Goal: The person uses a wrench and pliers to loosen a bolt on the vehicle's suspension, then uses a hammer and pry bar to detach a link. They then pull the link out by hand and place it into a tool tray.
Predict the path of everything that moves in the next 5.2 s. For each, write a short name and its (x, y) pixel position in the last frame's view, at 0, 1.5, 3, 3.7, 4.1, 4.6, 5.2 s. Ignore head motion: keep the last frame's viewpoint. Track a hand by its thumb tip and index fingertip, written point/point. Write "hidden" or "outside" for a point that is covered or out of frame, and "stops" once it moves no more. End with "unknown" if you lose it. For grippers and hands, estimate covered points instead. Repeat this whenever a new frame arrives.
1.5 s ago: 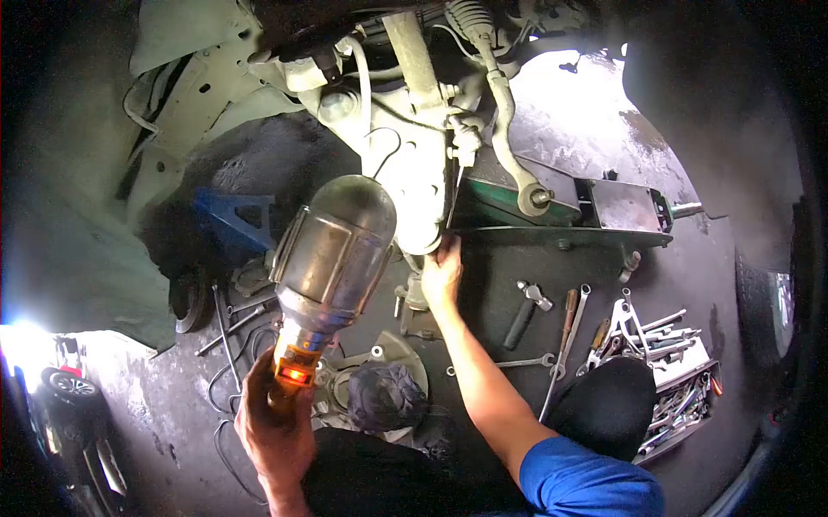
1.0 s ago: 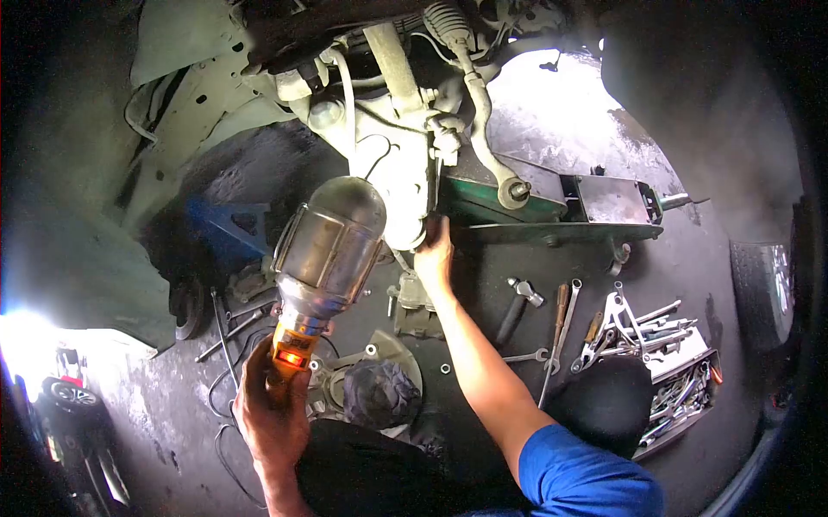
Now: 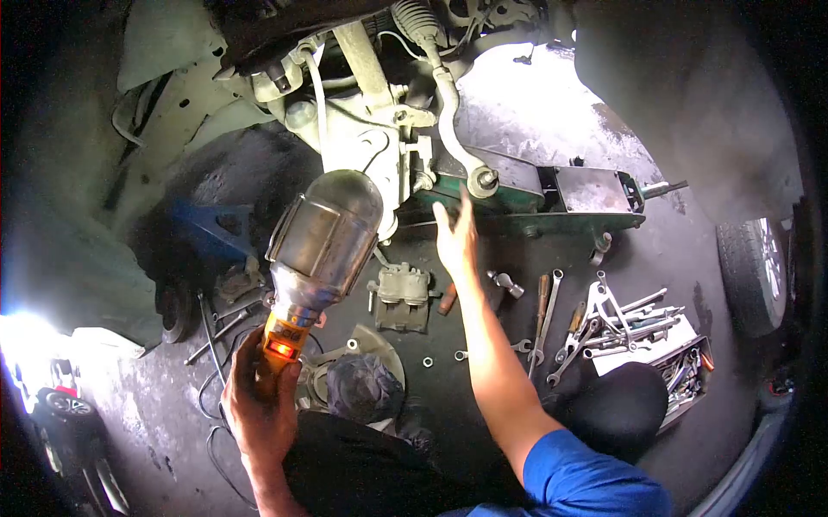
work lamp with orange handle and metal shade: (308, 271) (390, 167) stops
short metal stabilizer link with ball joints: (423, 163) (518, 228) (511, 263) (559, 234) (548, 230) (554, 227) (562, 224)
left hand: (291, 364)/(260, 332) (407, 233)/(411, 192) (498, 221)/(501, 232) (539, 207)/(557, 239) (527, 200)/(544, 234) (538, 198)/(549, 227) (546, 208)/(562, 212)
right hand: (438, 207)/(465, 189) (521, 233)/(507, 231) (526, 242)/(504, 256) (571, 230)/(573, 239) (555, 229)/(568, 239) (561, 231)/(575, 237) (574, 221)/(581, 234)

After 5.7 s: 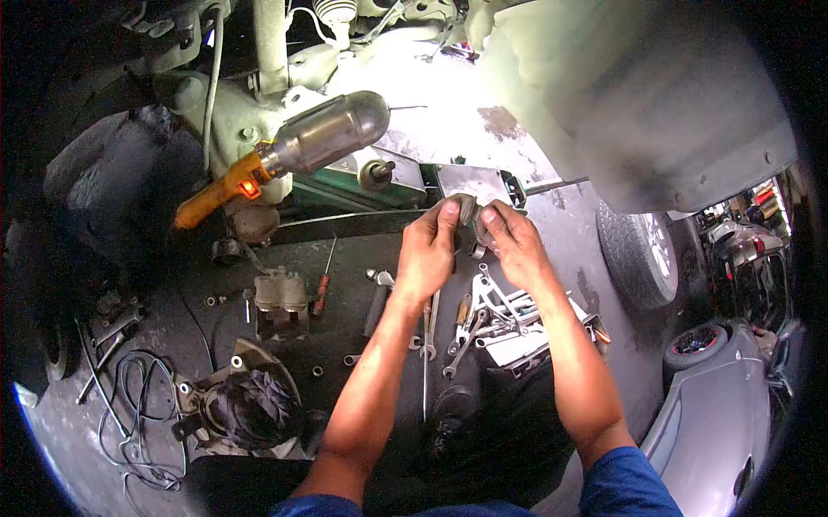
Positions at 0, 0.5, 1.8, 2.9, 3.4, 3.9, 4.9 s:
short metal stabilizer link with ball joints: (466, 220) (465, 219) (463, 222) (471, 219) (463, 213) (474, 224) (483, 229)
left hand: (453, 201)/(460, 208) (451, 196)/(457, 201) (446, 191)/(473, 215) (435, 190)/(476, 186) (417, 184)/(472, 183) (462, 188)/(465, 193) (457, 185)/(494, 212)
right hand: (484, 212)/(482, 228) (484, 208)/(483, 222) (483, 192)/(477, 219) (508, 180)/(485, 196) (499, 186)/(474, 202) (487, 198)/(481, 228) (506, 182)/(498, 220)

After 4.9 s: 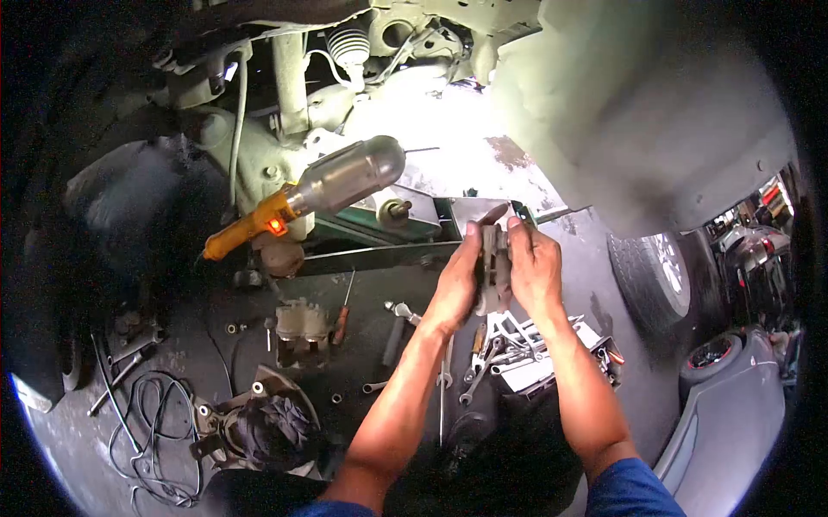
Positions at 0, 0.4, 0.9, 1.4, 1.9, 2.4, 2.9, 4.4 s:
short metal stabilizer link with ball joints: (494, 262) (487, 249) (489, 251) (492, 256) (485, 260) (485, 258) (485, 240) (490, 236)
left hand: (469, 223)/(504, 246) (465, 223)/(496, 248) (468, 225)/(492, 251) (474, 223)/(494, 254) (464, 227)/(489, 254) (478, 231)/(497, 231) (486, 242)/(467, 211) (478, 223)/(481, 209)
right hand: (513, 219)/(508, 253) (505, 224)/(501, 244) (505, 228)/(503, 250) (508, 221)/(512, 252) (510, 224)/(495, 252) (509, 204)/(499, 234) (504, 220)/(491, 219) (515, 208)/(502, 237)

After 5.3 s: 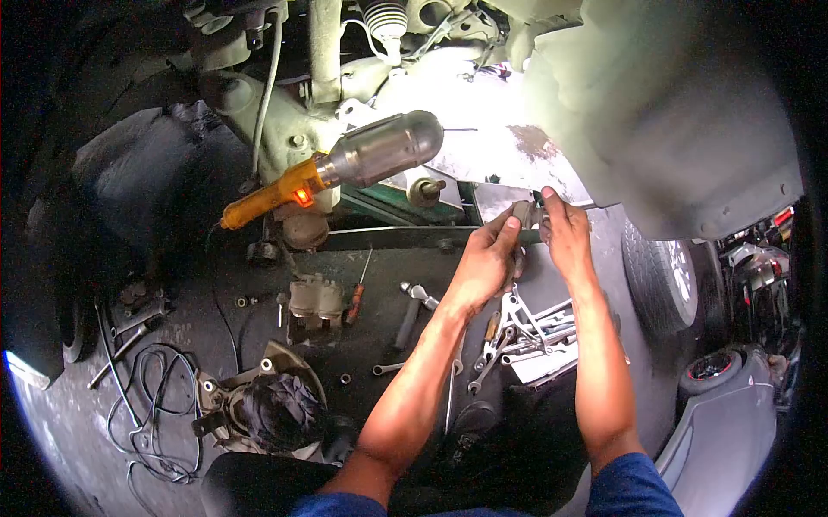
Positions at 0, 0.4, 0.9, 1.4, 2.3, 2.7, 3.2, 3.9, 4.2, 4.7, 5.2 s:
short metal stabilizer link with ball joints: (521, 229) (517, 224) (516, 214) (526, 217) (508, 225) (512, 224) (519, 224) (504, 218) (504, 217) (510, 231) (508, 230)
left hand: (517, 220)/(525, 214) (510, 215)/(514, 207) (502, 205)/(503, 199) (509, 210)/(512, 210) (487, 192)/(513, 224) (492, 192)/(515, 228) (502, 190)/(519, 227) (488, 193)/(499, 230) (488, 193)/(502, 219) (503, 202)/(517, 218) (507, 203)/(506, 214)
right hand: (551, 190)/(543, 225) (542, 197)/(538, 220) (535, 208)/(533, 217) (541, 205)/(537, 201) (527, 219)/(536, 221) (525, 221)/(539, 222) (535, 220)/(547, 225) (530, 217)/(535, 231) (528, 217)/(532, 221) (535, 220)/(525, 242) (524, 234)/(517, 236)

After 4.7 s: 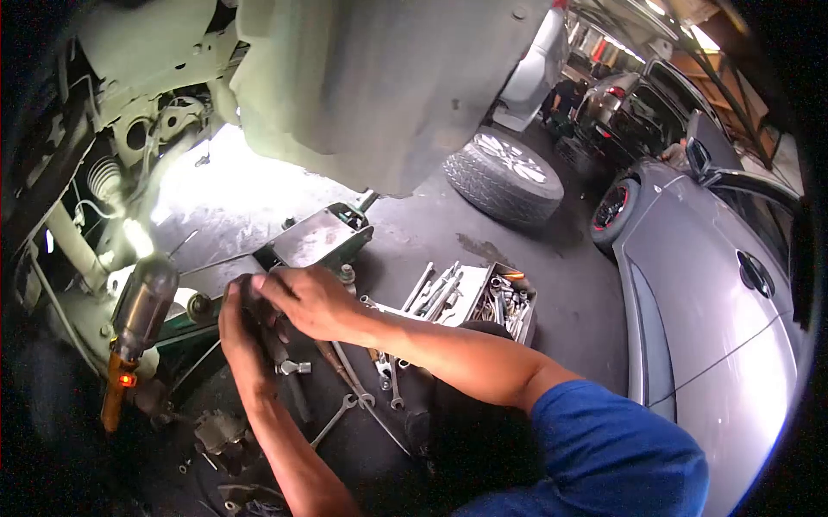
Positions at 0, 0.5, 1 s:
short metal stabilizer link with ball joints: (255, 302) (251, 304) (287, 288)
left hand: (230, 285)/(256, 285) (227, 288)/(248, 287) (263, 282)/(275, 265)
right hand: (261, 280)/(279, 297) (260, 300)/(267, 298) (286, 246)/(287, 263)

